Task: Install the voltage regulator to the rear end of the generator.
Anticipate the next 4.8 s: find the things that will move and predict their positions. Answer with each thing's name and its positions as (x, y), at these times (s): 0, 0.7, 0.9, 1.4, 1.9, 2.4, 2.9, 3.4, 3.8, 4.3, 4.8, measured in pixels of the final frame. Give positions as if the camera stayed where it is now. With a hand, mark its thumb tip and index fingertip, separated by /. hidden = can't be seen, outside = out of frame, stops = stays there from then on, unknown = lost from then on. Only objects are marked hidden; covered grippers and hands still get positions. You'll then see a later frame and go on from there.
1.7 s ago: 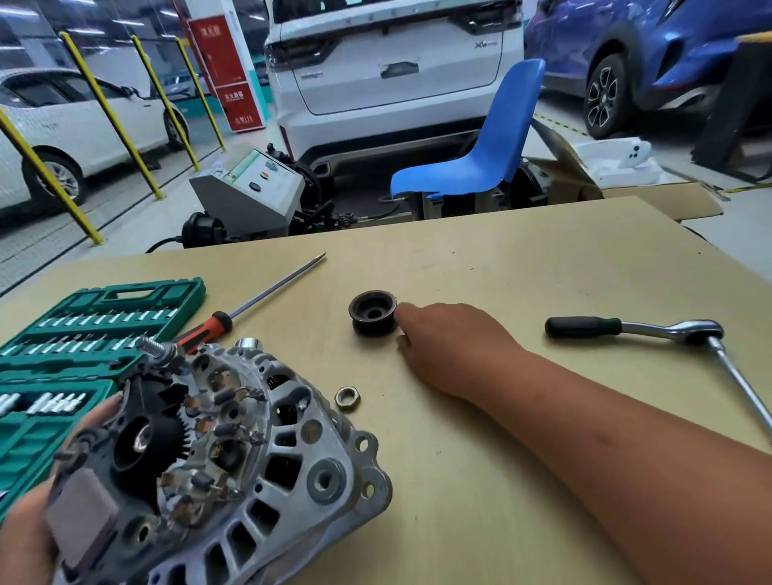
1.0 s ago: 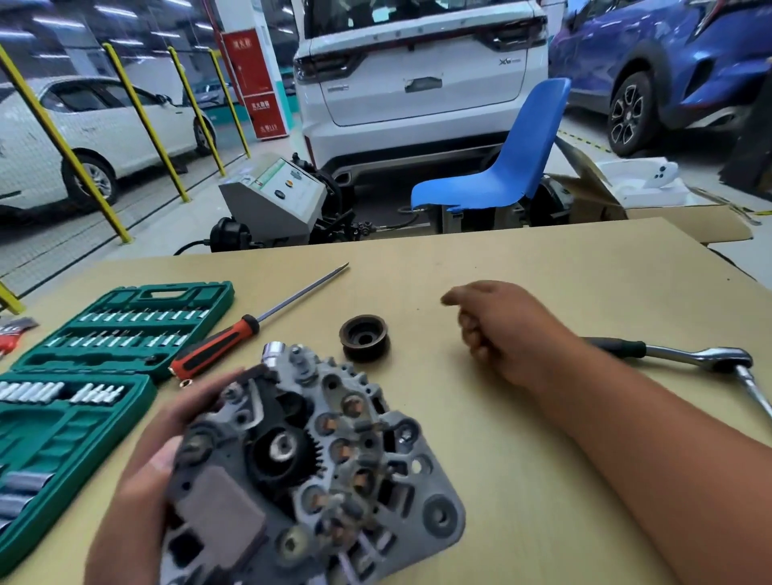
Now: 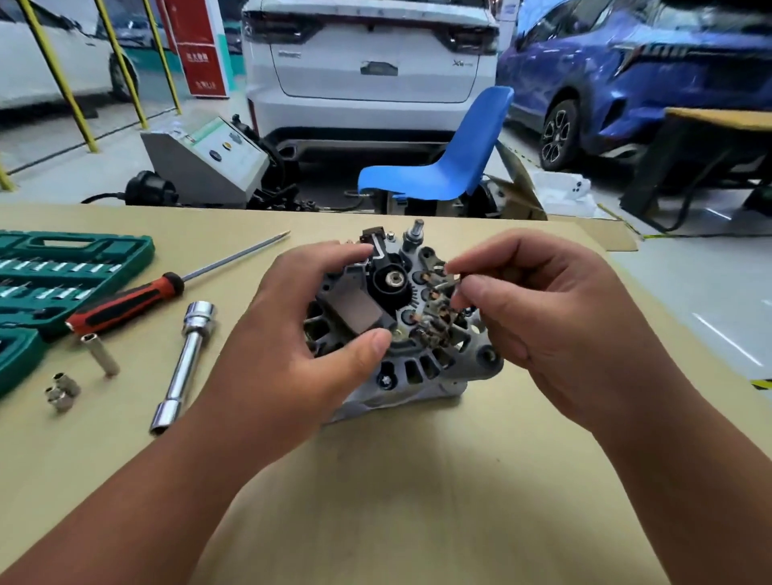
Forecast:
silver alternator (generator) with voltage regulator: (398, 320) (393, 324) (394, 325) (396, 325) (402, 319) (397, 323) (396, 329) (394, 331) (385, 328) (377, 318) (379, 320)
small metal bolt: (450, 281) (489, 265) (481, 270) (473, 264) (473, 265) (473, 266) (471, 264) (495, 233) (402, 326) (392, 329) (400, 331)
left hand: (379, 342)/(373, 251) (383, 371)/(365, 241) (396, 373)/(369, 242) (397, 380)/(378, 244) (429, 369)/(390, 241) (403, 379)/(373, 283) (384, 382)/(374, 289) (388, 366)/(370, 284) (392, 359)/(365, 282) (391, 363)/(362, 263) (388, 363)/(358, 259)
right hand: (467, 287)/(453, 272) (505, 248)/(506, 259) (495, 252)/(498, 263) (484, 260)/(488, 266) (480, 261)/(482, 265) (478, 262)/(483, 264) (473, 266)/(478, 263) (500, 244)/(508, 239) (408, 321)/(406, 312) (394, 332)/(397, 329) (410, 332)/(410, 334)

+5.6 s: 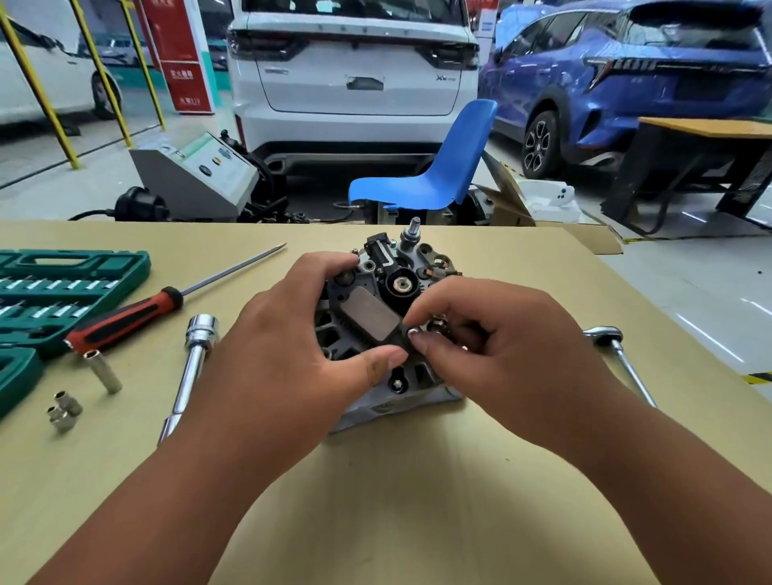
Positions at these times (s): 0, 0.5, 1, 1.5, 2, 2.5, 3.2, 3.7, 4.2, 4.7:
ratchet wrench with dark green handle: (600, 335) (600, 335) (600, 335) (600, 335) (600, 335) (600, 335) (569, 333) (623, 317) hidden hidden
thin chrome extension bar: (635, 375) (635, 375) (635, 375) (635, 375) (635, 375) (635, 375) (611, 348) (645, 353) hidden hidden
short chrome socket: hidden hidden hidden hidden hidden (663, 430) (518, 456) (411, 475) hidden hidden
left hand: (404, 369)/(368, 266) (407, 357)/(365, 266) (400, 348)/(356, 263) (95, 305)/(68, 330) (79, 395)/(29, 436) (86, 408)/(59, 440) (620, 371)/(643, 434) (449, 478)/(411, 513) unknown
right hand: (417, 339)/(415, 326) (412, 337)/(434, 339) (465, 333)/(466, 313) unknown

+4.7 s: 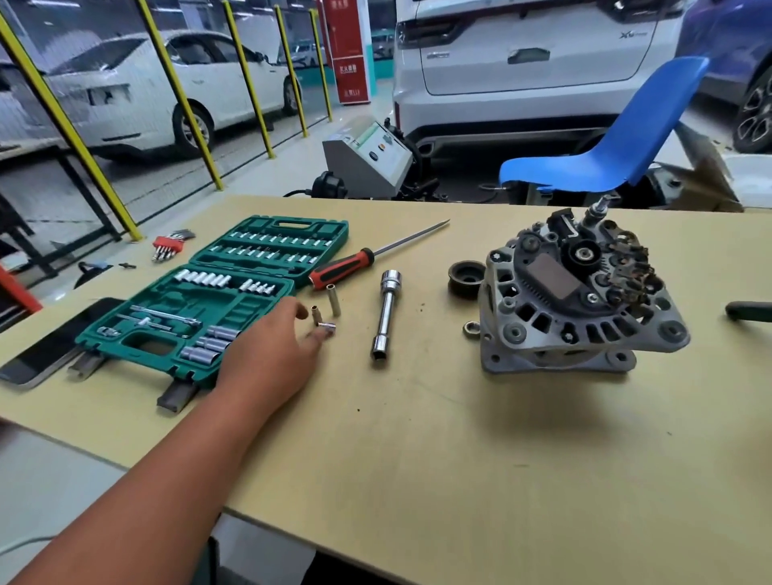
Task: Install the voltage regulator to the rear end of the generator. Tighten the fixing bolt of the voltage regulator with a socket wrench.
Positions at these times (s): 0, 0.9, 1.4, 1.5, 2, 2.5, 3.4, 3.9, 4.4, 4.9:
ratchet wrench with dark green handle: hidden outside outside outside outside outside (433, 319) (447, 318) hidden hidden
thin chrome extension bar: hidden outside outside outside outside outside (745, 219) (692, 245) (687, 247) (668, 256)
short chrome socket: hidden (740, 363) (760, 366) (756, 370) (762, 434) (767, 501) (682, 273) (624, 285) (603, 286) (595, 290)

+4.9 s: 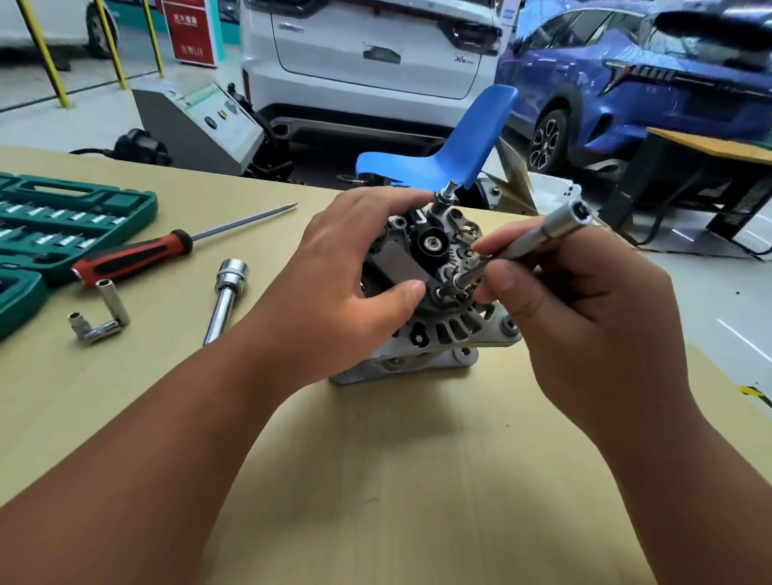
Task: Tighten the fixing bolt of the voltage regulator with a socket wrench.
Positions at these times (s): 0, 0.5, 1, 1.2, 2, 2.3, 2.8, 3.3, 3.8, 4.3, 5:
thin chrome extension bar: (521, 247) (530, 240) (527, 241) (535, 247) (542, 249) (535, 241) (531, 240) (529, 238) (528, 242) (526, 244) (535, 247)
left hand: (412, 286)/(430, 194) (432, 314)/(441, 265) (431, 312)/(442, 279) (436, 311)/(445, 269) (443, 312)/(451, 278) stops
right hand: (494, 260)/(488, 241) (499, 254)/(492, 240) (494, 259)/(474, 239) (482, 257)/(489, 260) (487, 258)/(489, 244) (486, 260)/(486, 250) (486, 259)/(482, 251) (491, 256)/(477, 247) (488, 260)/(471, 247) (488, 265)/(467, 250) (477, 252)/(482, 259)

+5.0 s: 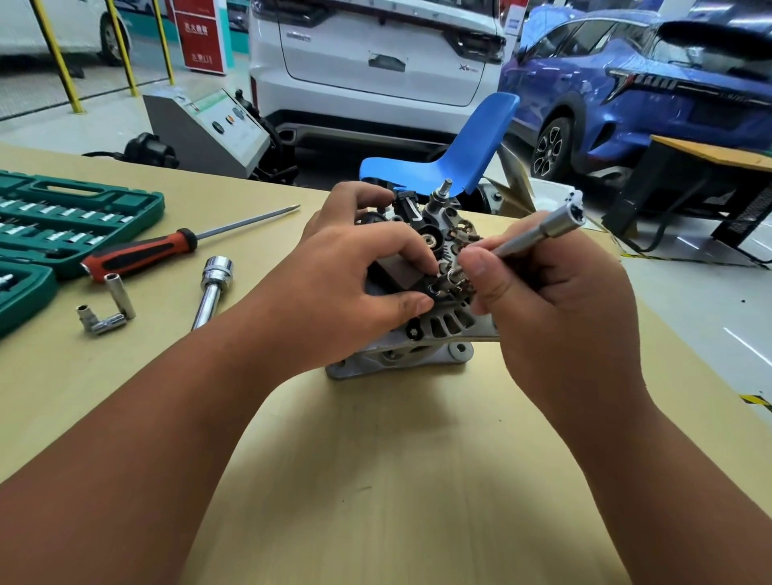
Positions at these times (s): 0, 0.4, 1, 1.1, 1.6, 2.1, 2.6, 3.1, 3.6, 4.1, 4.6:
thin chrome extension bar: (521, 242) (520, 237) (523, 239) (514, 239) (515, 237) (522, 224) (508, 239) (398, 138) (425, 162) (442, 177) (533, 277)
small metal bolt: hidden hidden hidden hidden hidden hidden hidden (593, 300) (568, 286) (570, 275) (575, 258)
left hand: (435, 305)/(445, 270) (435, 306)/(444, 271) (429, 305)/(444, 259) (430, 304)/(444, 270) (431, 303)/(446, 272) (431, 303)/(446, 261) (456, 298)/(449, 270) (409, 196)/(423, 197) (402, 218)/(391, 254) (415, 230)/(402, 261) (472, 272)/(455, 302)
right hand: (467, 247)/(471, 254) (482, 252)/(464, 245) (480, 251)/(462, 241) (477, 251)/(456, 245) (474, 255)/(459, 245) (479, 252)/(464, 240) (468, 252)/(466, 256) (611, 250)/(599, 254) (557, 256)/(544, 238) (554, 248)/(537, 225) (554, 243)/(529, 230)

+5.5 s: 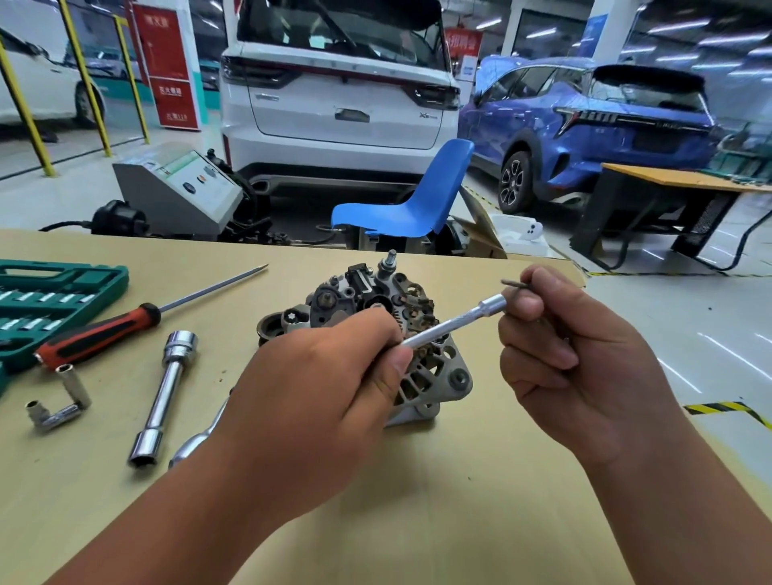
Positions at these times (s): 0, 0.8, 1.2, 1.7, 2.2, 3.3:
thin chrome extension bar: (434, 333) (433, 325) (365, 304) (427, 364) (426, 366) (469, 314)
short chrome socket: hidden hidden (410, 355) (445, 336) (440, 338) (378, 294)
small metal bolt: (515, 285) (513, 275) (492, 286) (461, 315) (457, 307) (361, 289)
left hand: (406, 347)/(392, 372) (406, 344)/(391, 371) (385, 316)/(383, 302) (449, 370)/(402, 415) (450, 376)/(393, 407) (342, 264)/(390, 289)
right hand: (531, 278)/(533, 285) (503, 288)/(495, 273) (480, 301)/(470, 291) (478, 307)/(455, 315) (458, 326)/(439, 331) (496, 304)/(462, 301)

